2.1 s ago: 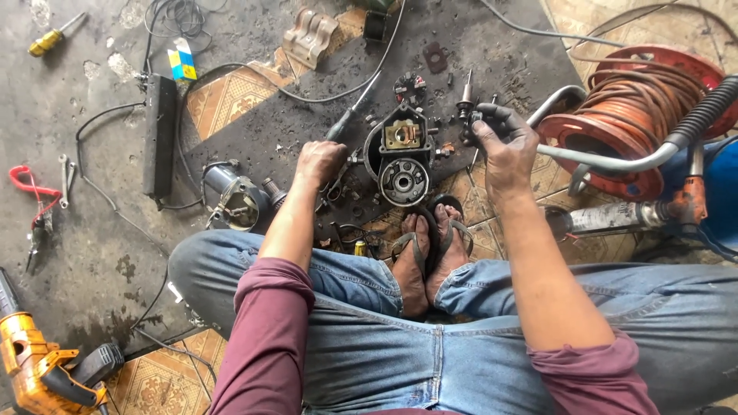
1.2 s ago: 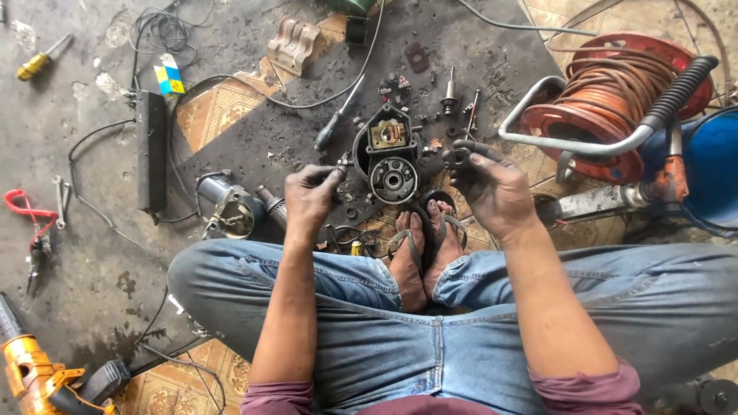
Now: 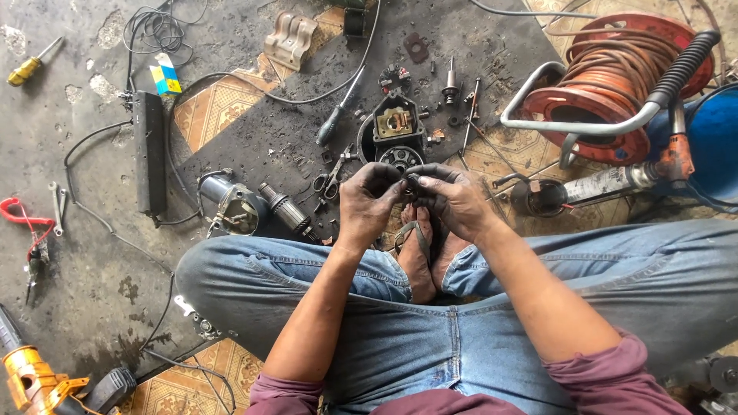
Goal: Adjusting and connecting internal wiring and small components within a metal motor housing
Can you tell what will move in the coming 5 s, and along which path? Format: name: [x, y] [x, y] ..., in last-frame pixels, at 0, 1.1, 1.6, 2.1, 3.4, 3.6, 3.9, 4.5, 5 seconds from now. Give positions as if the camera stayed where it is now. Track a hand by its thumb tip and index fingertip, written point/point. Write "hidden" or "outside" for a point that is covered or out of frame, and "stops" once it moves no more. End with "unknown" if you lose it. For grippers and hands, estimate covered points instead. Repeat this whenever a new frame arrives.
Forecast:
small black round bushing: [412, 184] [403, 186] [404, 183] [403, 181] [408, 177] [422, 164] [457, 107] [426, 114] [428, 113]
left hand: [407, 181]/[401, 173] [406, 183]/[398, 175] [404, 185]/[399, 178] [401, 183]/[398, 175] [400, 174]/[400, 170] [394, 167]/[393, 162] [418, 150]/[395, 129] [415, 140]/[401, 123] [415, 141]/[403, 122]
right hand: [420, 179]/[409, 169] [405, 194]/[401, 178] [407, 190]/[403, 168] [409, 185]/[406, 169] [407, 182]/[408, 161] [422, 169]/[425, 147] [458, 115]/[469, 94] [426, 123]/[440, 106] [428, 125]/[439, 106]

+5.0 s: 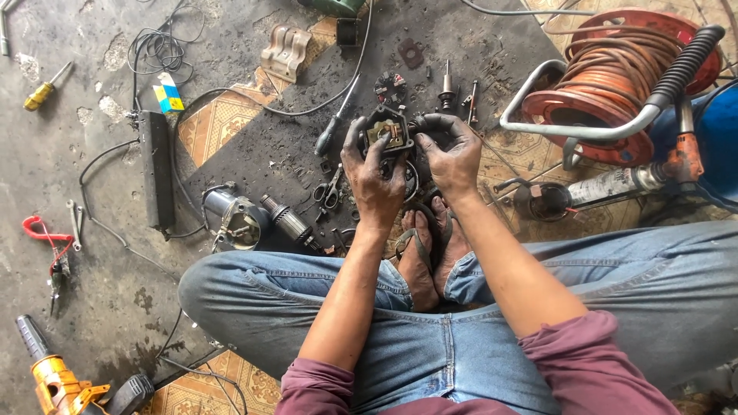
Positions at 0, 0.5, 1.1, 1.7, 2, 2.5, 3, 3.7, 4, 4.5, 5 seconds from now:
right hand: [419, 135]/[428, 116] [413, 136]/[417, 125] [413, 139]/[412, 118] [416, 136]/[411, 121] [416, 136]/[410, 117] [414, 137]/[410, 121] [413, 132]/[407, 118] [412, 132]/[408, 121] [414, 134]/[411, 113] stops

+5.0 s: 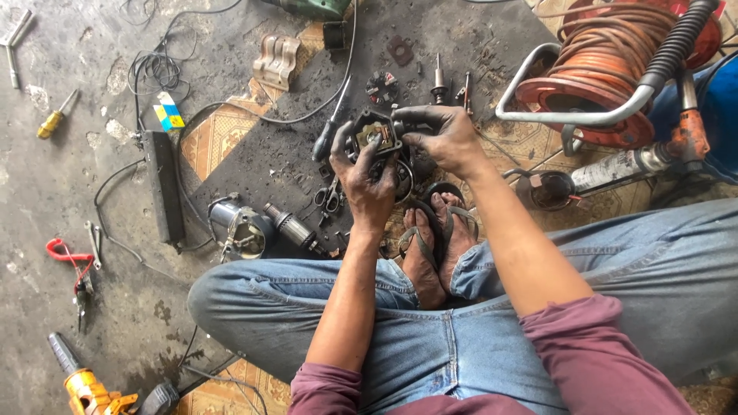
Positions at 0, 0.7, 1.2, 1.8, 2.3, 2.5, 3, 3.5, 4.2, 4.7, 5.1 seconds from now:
small black round bushing: [399, 127] [399, 124] [401, 125] [402, 127] [402, 126] [402, 126] [401, 125] [401, 125] [419, 125] [427, 129] [425, 184]
left hand: [397, 152]/[383, 137] [398, 152]/[385, 138] [397, 152]/[383, 138] [397, 153]/[385, 138] [396, 152]/[383, 136] [397, 152]/[383, 136] [396, 153]/[382, 135] [397, 155]/[383, 138] [396, 160]/[379, 136] [372, 170]/[367, 161] [423, 191]/[417, 175]
right hand: [398, 141]/[397, 115] [406, 127]/[403, 113] [411, 130]/[403, 112] [407, 147]/[397, 119] [403, 137]/[390, 113] [406, 136]/[392, 115] [401, 134]/[395, 117] [402, 132]/[397, 116] [421, 125]/[411, 117] [429, 142]/[414, 120] [446, 197]/[420, 154]

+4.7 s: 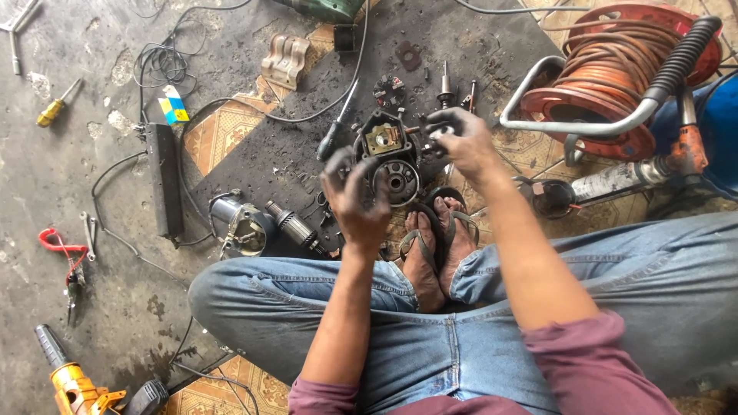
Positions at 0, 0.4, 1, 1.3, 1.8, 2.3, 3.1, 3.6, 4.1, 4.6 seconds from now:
small black round bushing: [436, 131] [434, 184] [436, 189] [424, 185] [405, 208] [403, 201] [416, 192] [418, 198] [422, 203] [413, 200]
left hand: [381, 169]/[377, 159] [431, 191]/[425, 176] [434, 193]/[429, 180] [430, 190]/[423, 181] [403, 211]/[400, 205] [409, 206]/[406, 199] [416, 201]/[415, 190] [416, 202]/[416, 193] [422, 209]/[421, 199] [416, 205]/[414, 193]
right hand: [437, 144]/[424, 122] [454, 198]/[430, 154] [441, 202]/[431, 184] [474, 139]/[472, 134] [461, 116]/[457, 111] [456, 113]/[460, 113] [425, 195]/[424, 189] [430, 198]/[428, 192] [427, 197]/[428, 191] [441, 194]/[435, 188]

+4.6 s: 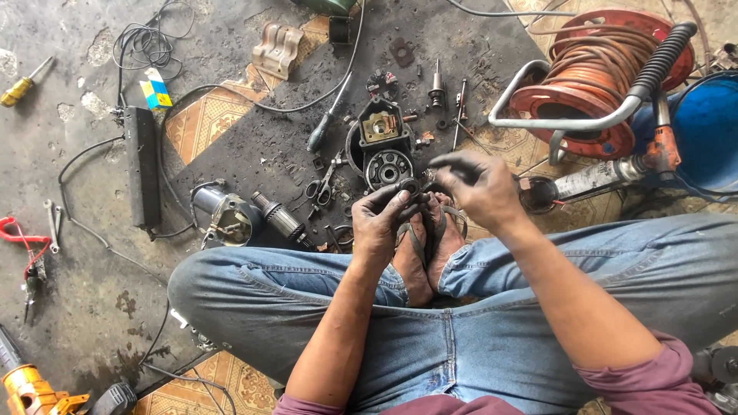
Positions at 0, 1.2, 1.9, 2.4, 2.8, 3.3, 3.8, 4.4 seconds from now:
small black round bushing: [409, 187] [412, 187] [413, 190] [414, 185] [420, 178] [423, 112] [413, 116] [408, 114]
left hand: [413, 191]/[411, 180] [411, 193]/[408, 182] [407, 187]/[407, 182] [410, 188]/[407, 177] [412, 190]/[407, 172] [418, 157]/[389, 124] [410, 157]/[387, 124] [407, 155]/[388, 121]
right hand: [438, 180]/[432, 174] [422, 192]/[422, 182] [415, 195]/[415, 181] [416, 185]/[416, 174] [421, 180]/[423, 170] [423, 117]/[428, 110] [405, 123]/[411, 117] [405, 126]/[407, 113]

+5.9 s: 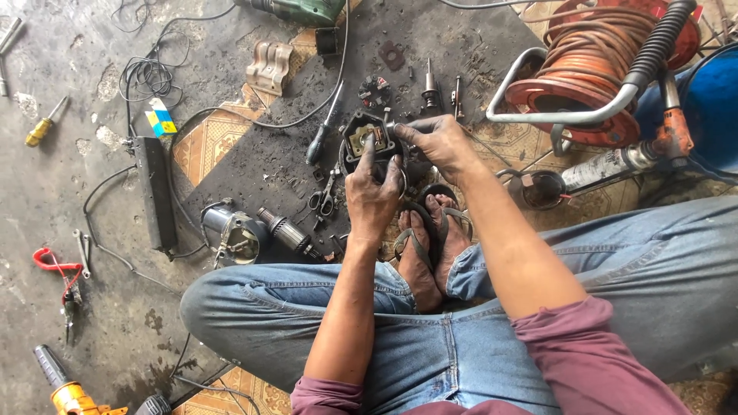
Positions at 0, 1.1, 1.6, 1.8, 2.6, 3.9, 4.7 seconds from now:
right hand: [398, 125]/[400, 126] [394, 134]/[391, 127] [393, 127]/[393, 135] [392, 121]/[394, 140] [387, 139]/[385, 130] [395, 136]/[388, 124] [385, 132]/[389, 134]

